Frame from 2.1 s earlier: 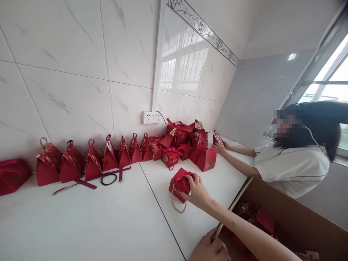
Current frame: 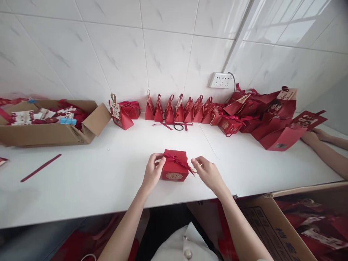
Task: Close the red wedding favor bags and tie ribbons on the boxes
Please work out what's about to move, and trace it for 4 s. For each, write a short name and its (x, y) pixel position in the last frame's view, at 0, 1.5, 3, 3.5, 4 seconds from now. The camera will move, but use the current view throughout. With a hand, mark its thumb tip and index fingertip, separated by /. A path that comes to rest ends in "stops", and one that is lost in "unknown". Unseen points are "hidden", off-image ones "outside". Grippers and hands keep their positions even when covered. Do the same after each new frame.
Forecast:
red bow box with gold cord handle: (175, 165) (179, 170) (177, 170) (180, 169) (209, 170)
left hand: (164, 158)/(164, 158) (181, 160)/(177, 165) (165, 163)/(163, 173) (169, 164)/(168, 169) (216, 199)/(211, 201)
right hand: (191, 158)/(193, 165) (187, 179)/(188, 195) (186, 158)/(189, 168) (182, 184)/(190, 153) (208, 183)/(242, 162)

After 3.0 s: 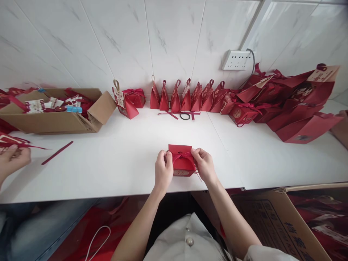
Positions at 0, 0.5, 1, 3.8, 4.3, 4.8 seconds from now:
red bow box with gold cord handle: (181, 160) (185, 159) (217, 163) hidden hidden hidden
red bow box with red cord handle: (243, 114) (243, 114) (243, 114) (243, 114) (242, 112) (235, 119)
left hand: (169, 152)/(167, 162) (173, 154)/(172, 159) (222, 192)/(217, 194) unknown
right hand: (191, 148)/(194, 158) (187, 174)/(196, 143) (213, 175)/(257, 154) unknown

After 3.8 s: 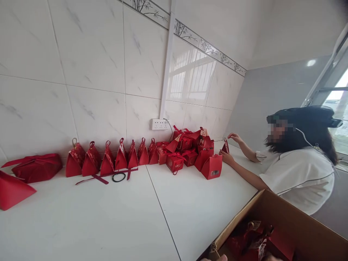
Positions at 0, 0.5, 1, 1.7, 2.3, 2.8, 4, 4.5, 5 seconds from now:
red bow box with red cord handle: (175, 162) (174, 163) (170, 171) outside outside outside outside outside outside

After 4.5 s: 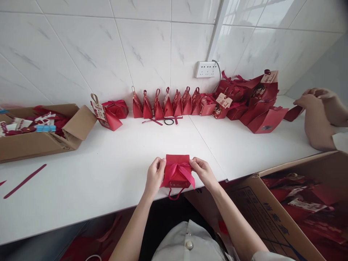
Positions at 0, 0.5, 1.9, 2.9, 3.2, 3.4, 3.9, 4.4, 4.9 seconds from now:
red bow box with red cord handle: (177, 171) (182, 172) (279, 243) hidden hidden hidden hidden hidden hidden
favor bag with cartoon wedding couple: (222, 106) (222, 106) (222, 106) (222, 106) (219, 106) (218, 107) (223, 116) (204, 179) (193, 183)
left hand: (165, 158)/(160, 170) (181, 166)/(175, 156) (265, 199)/(271, 196) unknown
right hand: (190, 158)/(194, 168) (186, 185)/(190, 151) (279, 257)/(291, 238) (233, 121)/(232, 123) (224, 99)/(228, 97) (223, 101)/(226, 100) (236, 102)/(236, 108) (207, 148)/(214, 155) (200, 154)/(202, 153)

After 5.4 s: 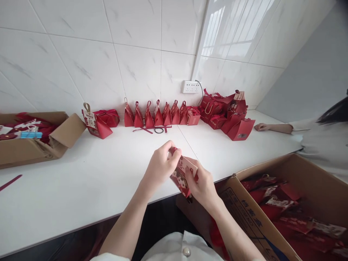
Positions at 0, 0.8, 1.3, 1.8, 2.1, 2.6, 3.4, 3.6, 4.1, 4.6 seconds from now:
favor bag with cartoon wedding couple: (183, 174) (190, 208) (197, 214) (197, 215) (195, 215) (196, 213) (196, 207) (197, 208) (200, 199) (206, 197)
left hand: (181, 148)/(176, 157) (189, 152)/(179, 165) (185, 155)/(188, 160) (195, 171)/(201, 156) (193, 169)/(200, 158) (195, 169)/(201, 158) (191, 164)/(200, 154) (189, 163)/(200, 152) (193, 158)/(198, 150) (209, 162)/(204, 149)
right hand: (184, 169)/(181, 158) (195, 168)/(195, 176) (200, 170)/(200, 178) (198, 171)/(198, 179) (196, 172)/(196, 179) (197, 172)/(195, 180) (199, 168)/(197, 177) (199, 168)/(199, 176) (205, 166)/(203, 173) (216, 166)/(212, 168)

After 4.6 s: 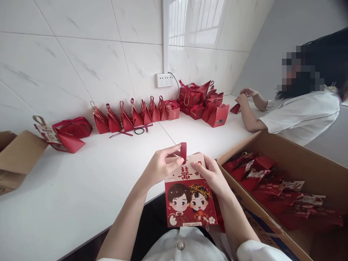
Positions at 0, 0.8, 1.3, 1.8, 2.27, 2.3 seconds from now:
favor bag with cartoon wedding couple: (189, 192) (191, 191) (228, 195) (259, 185) (292, 210) (294, 213)
left hand: (185, 158)/(181, 144) (187, 159)/(189, 151) (231, 171)/(237, 163) (259, 154)/(255, 143) (288, 176)/(297, 166) (291, 178)/(300, 168)
right hand: (190, 161)/(189, 163) (196, 163)/(193, 171) (243, 202)/(232, 188) (281, 223)/(259, 188) (327, 224)/(294, 197) (322, 220)/(292, 199)

